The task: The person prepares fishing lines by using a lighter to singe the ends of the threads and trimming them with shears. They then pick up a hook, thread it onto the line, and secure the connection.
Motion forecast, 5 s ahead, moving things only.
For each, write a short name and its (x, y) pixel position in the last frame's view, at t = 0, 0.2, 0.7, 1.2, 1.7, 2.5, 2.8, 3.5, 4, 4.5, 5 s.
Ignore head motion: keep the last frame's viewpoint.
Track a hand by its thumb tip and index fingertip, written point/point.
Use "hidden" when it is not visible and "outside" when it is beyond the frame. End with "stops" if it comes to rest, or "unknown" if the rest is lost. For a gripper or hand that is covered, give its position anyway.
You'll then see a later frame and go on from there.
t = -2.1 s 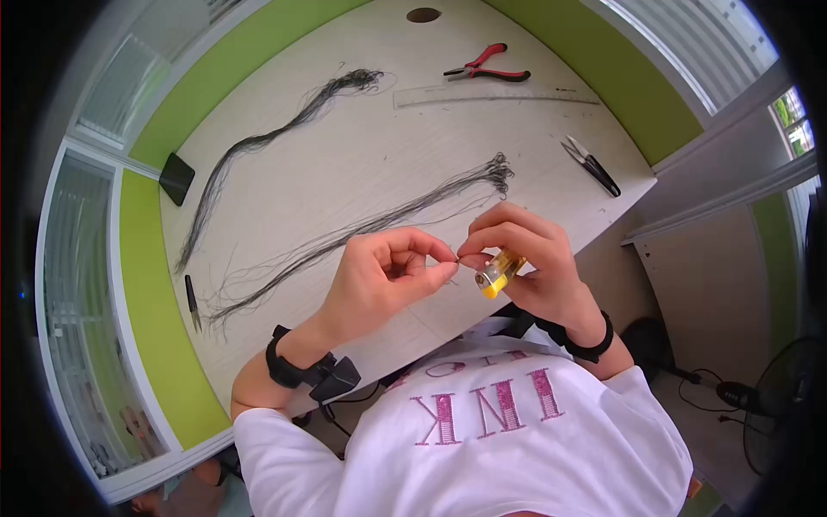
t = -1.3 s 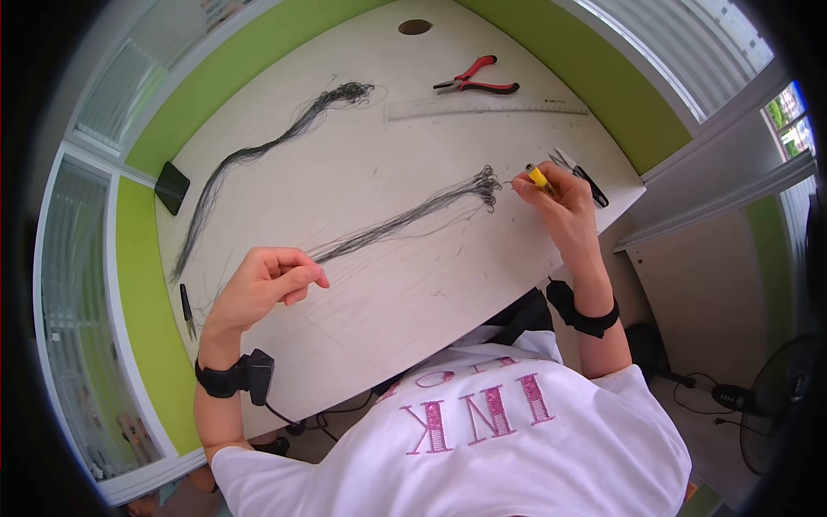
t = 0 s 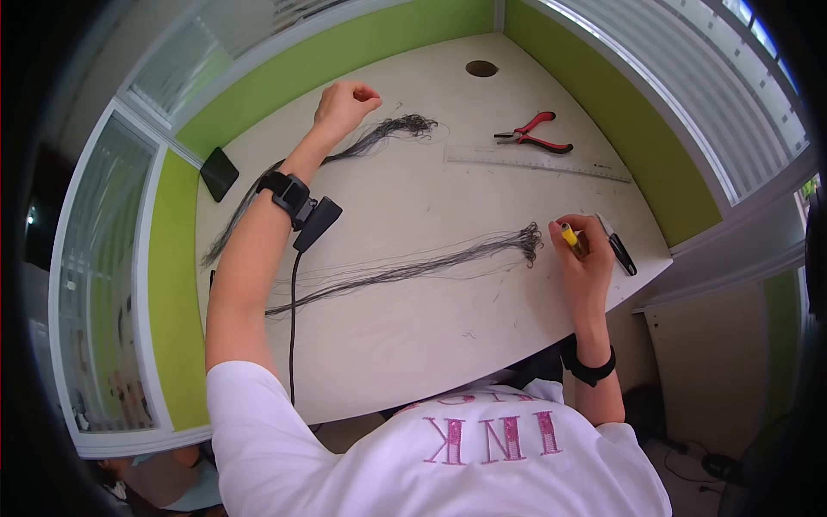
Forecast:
yellow lighter: (572, 240) (574, 241) (577, 239) (545, 285) (519, 319) (612, 291) (595, 352) (617, 359) (725, 224) hidden hidden
wavy bundle of hooked fishing lines: (329, 158) (329, 158) (329, 158) (329, 158) (329, 158) (289, 253) (293, 258) (331, 192) (302, 192) (300, 186) (313, 185)
fishing line with hook: hidden hidden (375, 99) (467, 245) (478, 295) (426, 265) (503, 345) (509, 354) (575, 214) hidden hidden
left hand: (377, 102)/(370, 99) (397, 105)/(389, 104) (374, 80)/(367, 82) (449, 241)/(452, 243) (466, 298)/(471, 294) (282, 247)/(276, 244) (321, 208)/(292, 213) (399, 135)/(388, 128) (293, 195)/(293, 191) (289, 188)/(288, 187) (337, 172)/(331, 159)
right hand: (553, 228)/(564, 228) (557, 229)/(565, 228) (559, 228)/(566, 228) (512, 268)/(516, 257) (499, 293)/(489, 290) (565, 271)/(572, 262) (533, 338)/(545, 321) (553, 343)/(565, 328) (688, 203)/(689, 189) (802, 318)/(807, 310) (782, 359)/(778, 353)

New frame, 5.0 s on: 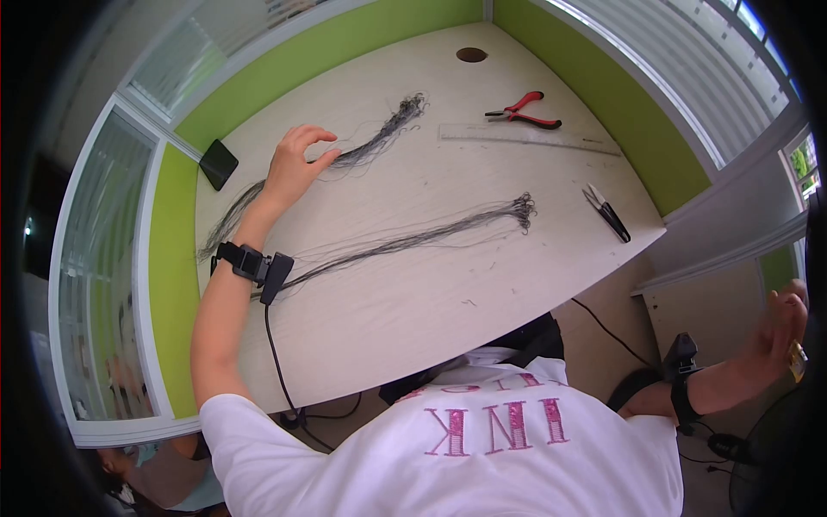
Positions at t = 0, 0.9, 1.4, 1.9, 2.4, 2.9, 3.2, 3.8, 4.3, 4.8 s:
yellow lighter: (797, 361) (601, 308) (597, 306) (599, 309) (559, 269) (530, 272) (541, 265) (528, 257) (532, 256) (521, 250)
wavy bundle of hooked fishing lines: (313, 164) (309, 167) (333, 162) stops
fishing line with hook: hidden (543, 298) (545, 297) (548, 300) (513, 261) (499, 263) (485, 248) (483, 258) stops
left hand: (336, 150)/(329, 139) (386, 140)/(383, 140) (394, 133)/(389, 130) (411, 115)/(408, 110) (500, 261)/(506, 257) (489, 264)/(492, 264) (476, 258)/(477, 259) (474, 251)/(478, 248) stops
right hand: (784, 312)/(779, 307) (552, 302)/(556, 294) (555, 301)/(558, 291) (559, 303)/(562, 293) (523, 268)/(523, 255) (521, 273)/(508, 255) (514, 259)/(507, 237) (494, 260)/(495, 255) stops

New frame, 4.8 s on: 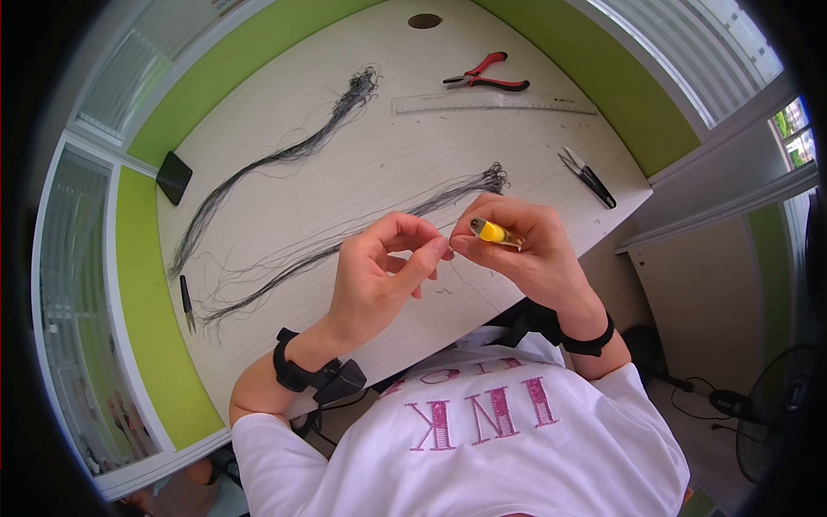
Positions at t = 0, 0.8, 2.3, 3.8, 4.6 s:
yellow lighter: (495, 234) (494, 243) (538, 222) stops
black thread shears: (588, 177) (588, 177) (536, 222) (465, 255) (468, 267)
left hand: (438, 244)/(438, 237) (446, 259)/(453, 254) (436, 232)/(445, 245) (430, 234)/(440, 247) (438, 258)/(440, 246)
right hand: (461, 249)/(468, 243) (471, 254)/(475, 244) (550, 219)/(525, 217) (482, 261)/(468, 281) (486, 262)/(467, 295)

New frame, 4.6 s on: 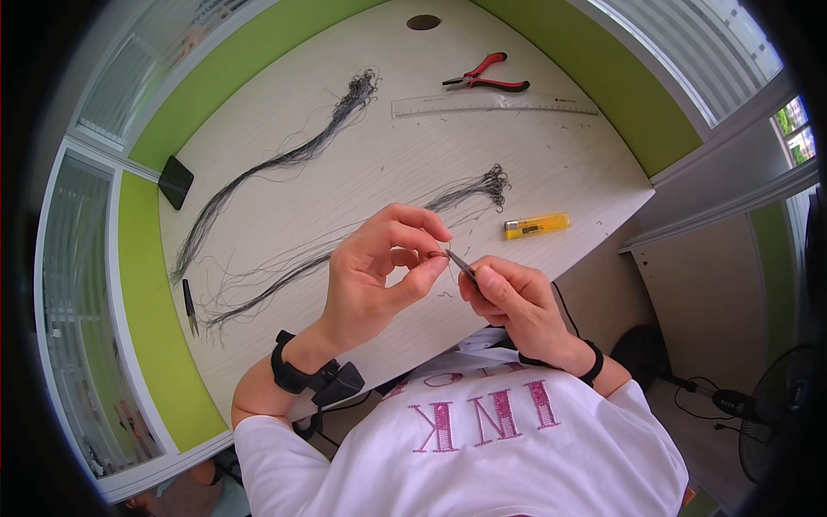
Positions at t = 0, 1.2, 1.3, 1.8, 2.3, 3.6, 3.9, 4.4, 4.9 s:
black thread shears: (468, 271) (466, 274) (466, 275) (467, 276) (470, 279) (579, 179) stops
fishing line with hook: (439, 256) (438, 259) (438, 259) (438, 261) (438, 261) (443, 257) (455, 263) (443, 256) (445, 253)
left hand: (437, 263)/(438, 250) (429, 268)/(434, 264) (429, 270)/(434, 266) (435, 271)/(437, 267) (437, 272)/(436, 265) (441, 261)/(441, 264) (447, 273)/(449, 266) (442, 264)/(445, 259) (445, 261)/(448, 259)
right hand: (485, 266)/(467, 300) (484, 269)/(468, 305) (485, 267)/(468, 306) (484, 270)/(470, 309) (485, 268)/(472, 309) (523, 249)/(513, 243) (471, 267)/(471, 255) (490, 252)/(498, 235) (531, 235)/(525, 221)

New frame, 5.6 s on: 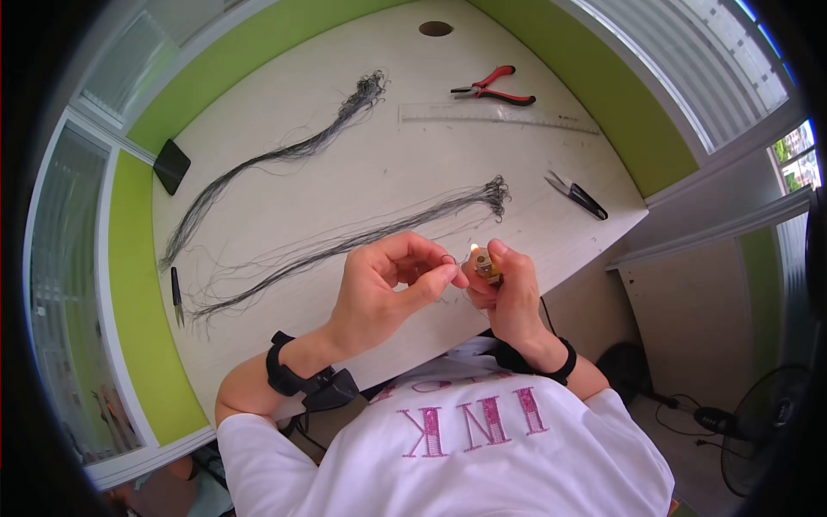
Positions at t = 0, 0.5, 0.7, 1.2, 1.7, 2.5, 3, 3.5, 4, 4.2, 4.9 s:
right hand: (494, 242)/(487, 285) (491, 239)/(473, 283) (516, 238)/(484, 279) (497, 241)/(493, 286) (491, 244)/(485, 284) (484, 241)/(485, 284) (471, 274)/(466, 255) (476, 263)/(473, 252) (469, 275)/(471, 261) (469, 271)/(468, 260) (468, 271)/(465, 260)

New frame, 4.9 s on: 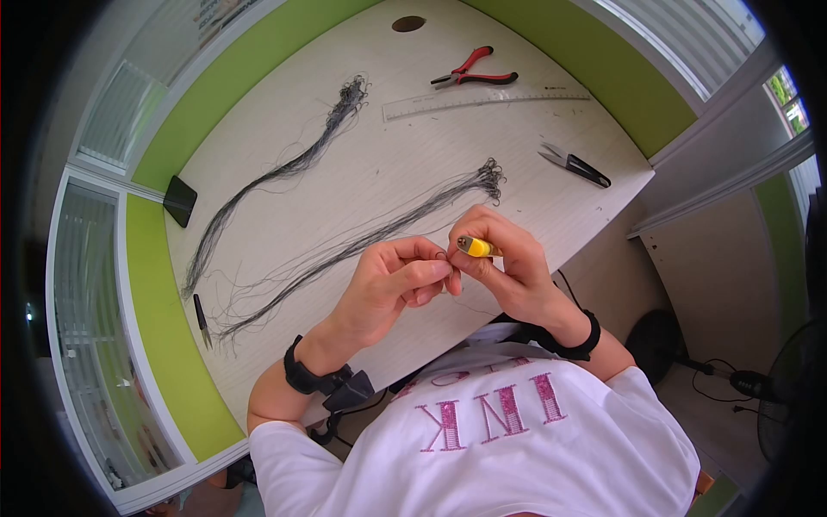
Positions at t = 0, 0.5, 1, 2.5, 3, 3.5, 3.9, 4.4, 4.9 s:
yellow lighter: (478, 247) (479, 271) (488, 260) (503, 237) (517, 173) (500, 172) (520, 164) (541, 158) (534, 159)
fishing line with hook: (443, 260) (449, 270) (455, 264) (460, 252) (364, 236) (354, 238) hidden hidden hidden
left hand: (440, 263)/(451, 263) (442, 271)/(454, 278) (437, 252)/(442, 257) (441, 270)/(438, 260) (225, 296)/(225, 299) (227, 307)/(225, 304) (218, 221)/(211, 219) (317, 105)/(315, 102) (323, 111)/(320, 111)
right hand: (461, 260)/(455, 249) (476, 272)/(457, 259) (481, 270)/(472, 250) (483, 248)/(476, 240) (508, 179)/(514, 183) (495, 181)/(499, 172) (506, 167)/(510, 158) (519, 155)/(523, 152) (514, 156)/(518, 152)

